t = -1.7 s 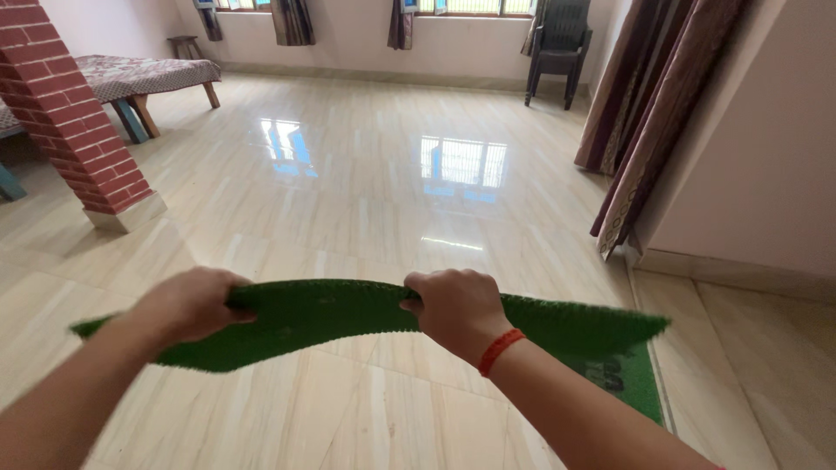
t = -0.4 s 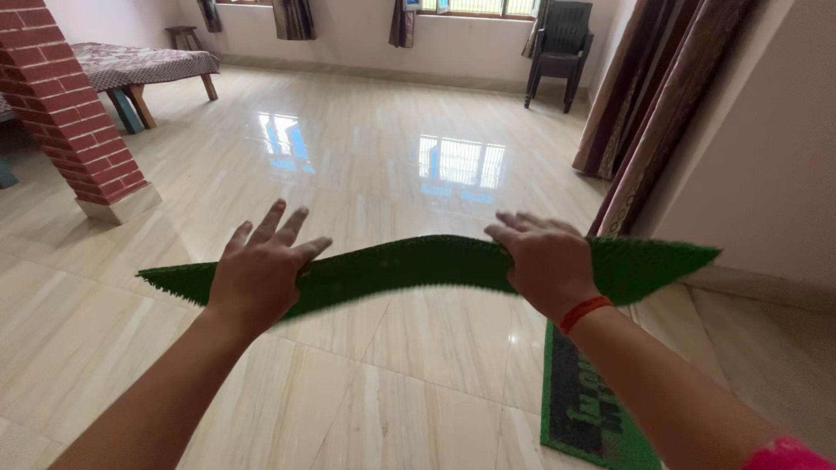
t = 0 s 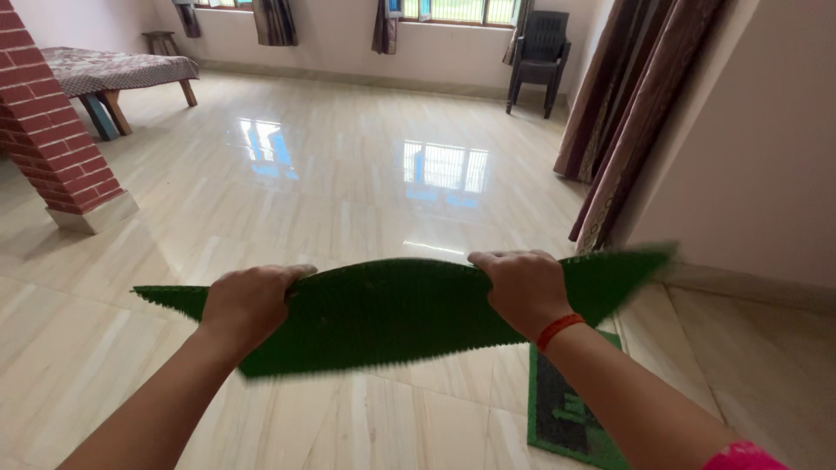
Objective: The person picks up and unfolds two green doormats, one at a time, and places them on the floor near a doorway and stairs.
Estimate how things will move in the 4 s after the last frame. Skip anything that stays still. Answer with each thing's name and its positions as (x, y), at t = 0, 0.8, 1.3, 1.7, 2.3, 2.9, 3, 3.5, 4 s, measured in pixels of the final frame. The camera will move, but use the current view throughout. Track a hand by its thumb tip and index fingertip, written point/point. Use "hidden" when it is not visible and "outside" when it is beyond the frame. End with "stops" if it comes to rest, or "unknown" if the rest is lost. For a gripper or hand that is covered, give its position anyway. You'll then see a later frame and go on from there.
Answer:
green plastic turf doormat: (398, 311) (417, 273) (441, 318) (537, 347) outside outside outside outside hidden
left hand: (287, 289)/(308, 277) (305, 345)/(336, 303) (353, 329)/(380, 310) (450, 341)/(480, 329) (739, 421)/(788, 435) outside outside outside outside
right hand: (499, 279)/(471, 265) (490, 279)/(470, 269) (521, 297)/(504, 289) (638, 343)/(618, 329) outside outside unknown

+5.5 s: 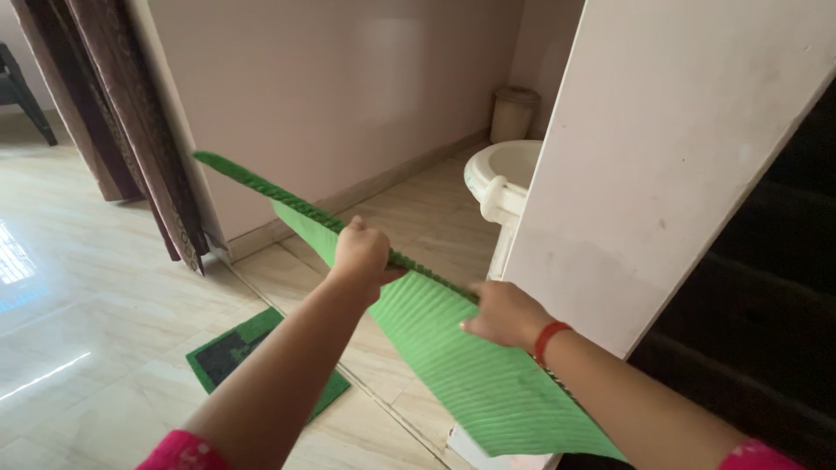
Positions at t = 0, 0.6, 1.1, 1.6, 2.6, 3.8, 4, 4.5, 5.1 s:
green plastic turf doormat: (431, 326) (485, 370) (540, 265) (498, 368) (525, 393) (548, 381) (599, 299) (542, 400) (547, 308)
left hand: (379, 238)/(363, 217) (428, 256)/(416, 269) (483, 201)/(485, 182) (474, 263)/(456, 267) (453, 328)/(466, 313) (499, 274)/(516, 270) (510, 231)/(540, 227) (486, 313)/(504, 307) (505, 236)/(526, 240)
right hand: (454, 329)/(457, 293) (533, 340)/(520, 320) (615, 245)/(598, 222) (598, 350)/(593, 336) (627, 344)/(615, 332) (648, 339)/(635, 320) (676, 283)/(654, 260) (644, 377)/(637, 368) (631, 310)/(626, 289)

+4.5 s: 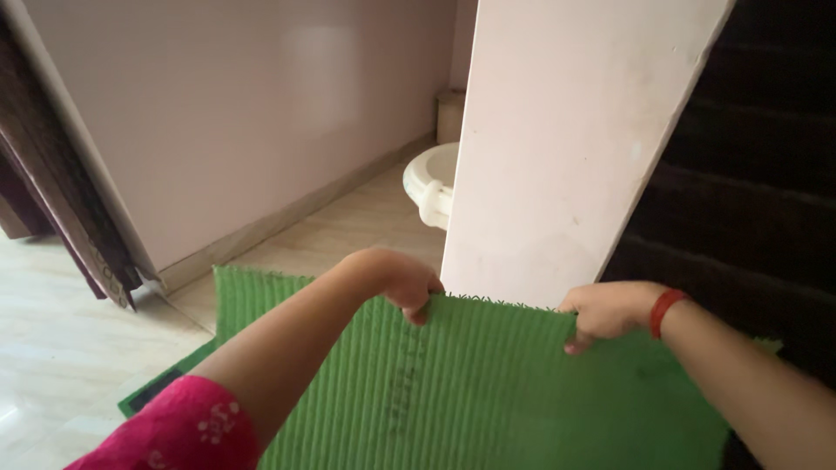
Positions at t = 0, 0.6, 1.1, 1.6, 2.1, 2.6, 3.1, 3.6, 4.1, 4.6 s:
green plastic turf doormat: (483, 392) (471, 301) (497, 401) (505, 315) (498, 299) (475, 376) (501, 394) (496, 311) (483, 274) (480, 369)
left hand: (415, 319)/(433, 309) (417, 240)/(439, 240) (426, 355)/(432, 337) (434, 283)/(445, 276) (428, 263)/(450, 255) (431, 305)/(442, 297) (422, 328)/(432, 320) (400, 240)/(421, 233) (398, 232)/(418, 224) (395, 291)/(408, 281)
right hand: (567, 346)/(561, 338) (545, 287)/(539, 267) (583, 367)/(574, 360) (574, 305)/(565, 293) (591, 288)/(569, 271) (546, 352)/(538, 319) (566, 359)/(551, 336) (551, 313)/(543, 272) (590, 261)/(562, 245) (573, 318)/(563, 302)

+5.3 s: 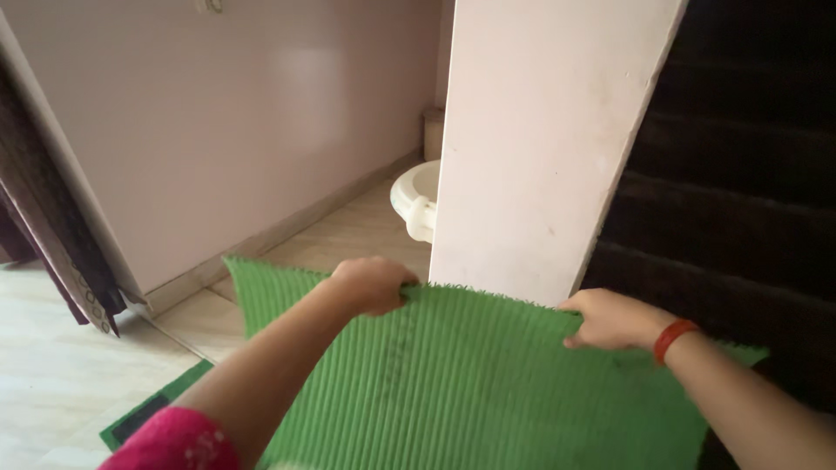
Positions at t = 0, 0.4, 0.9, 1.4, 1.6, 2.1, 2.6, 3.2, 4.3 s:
green plastic turf doormat: (477, 385) (425, 341) (368, 354) (352, 359) (347, 344) (358, 335) (348, 332) (388, 376) (572, 403)
left hand: (401, 296)/(417, 289) (381, 264)/(382, 225) (357, 318)/(338, 304) (353, 333)/(340, 320) (354, 332)/(346, 316) (360, 332)/(353, 306) (337, 343)/(321, 320) (357, 342)/(350, 334) (417, 320)/(430, 328)
right hand: (563, 342)/(552, 319) (473, 340)/(468, 315) (399, 380)/(391, 330) (415, 298)/(415, 284) (422, 232)/(422, 211) (412, 311)/(434, 290) (376, 343)/(384, 313) (421, 401)/(405, 362) (705, 447)/(674, 411)

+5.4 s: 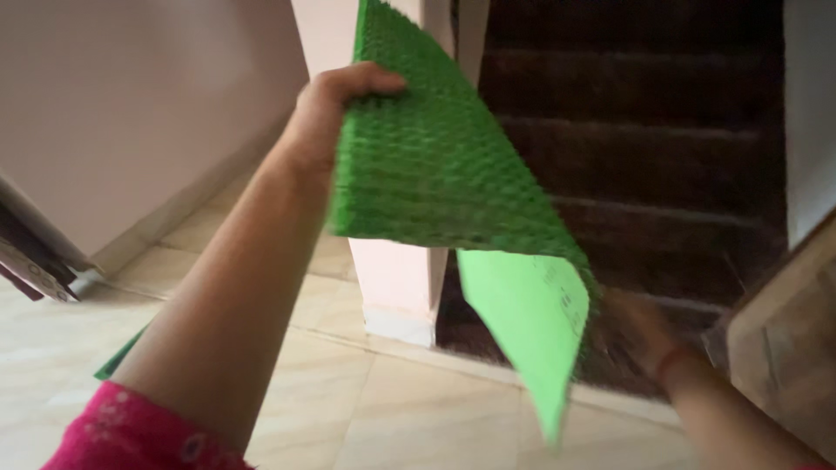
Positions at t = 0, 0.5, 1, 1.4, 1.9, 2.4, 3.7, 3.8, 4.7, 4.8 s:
green plastic turf doormat: (516, 228) (514, 176) (419, 270) (497, 364) (490, 402) (472, 424) (444, 458) (451, 463) (464, 466) (461, 463)
left hand: (396, 85)/(431, 93) (240, 21)/(269, 16) (205, 164)/(227, 163) (329, 275)/(341, 258) (348, 314)/(349, 297) (348, 361)/(342, 343) (339, 409)/(332, 396) stops
right hand: (601, 301)/(588, 303) (583, 348)/(568, 363) (626, 322)/(625, 338) (678, 343)/(684, 357) (659, 398)/(656, 403) (622, 436)/(619, 441) outside outside outside outside

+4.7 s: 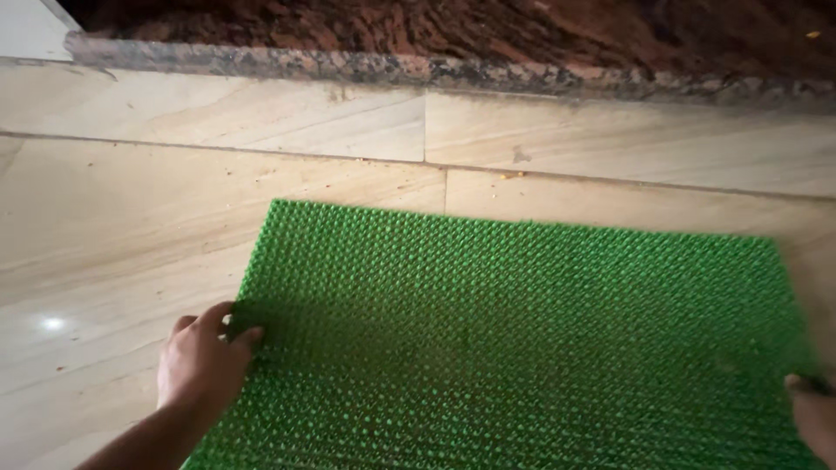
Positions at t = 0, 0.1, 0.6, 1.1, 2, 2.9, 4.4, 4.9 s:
green plastic turf doormat: (516, 352) (509, 349) (495, 336) (474, 354) (344, 435) (473, 344) stops
left hand: (255, 333)/(228, 307) (252, 330)/(226, 308) (251, 323)/(225, 299) (252, 331)/(226, 298) outside/(214, 405) outside/(273, 386) unknown
right hand: (760, 360)/(785, 387) (759, 350)/(782, 375) (740, 324)/(769, 338) unknown

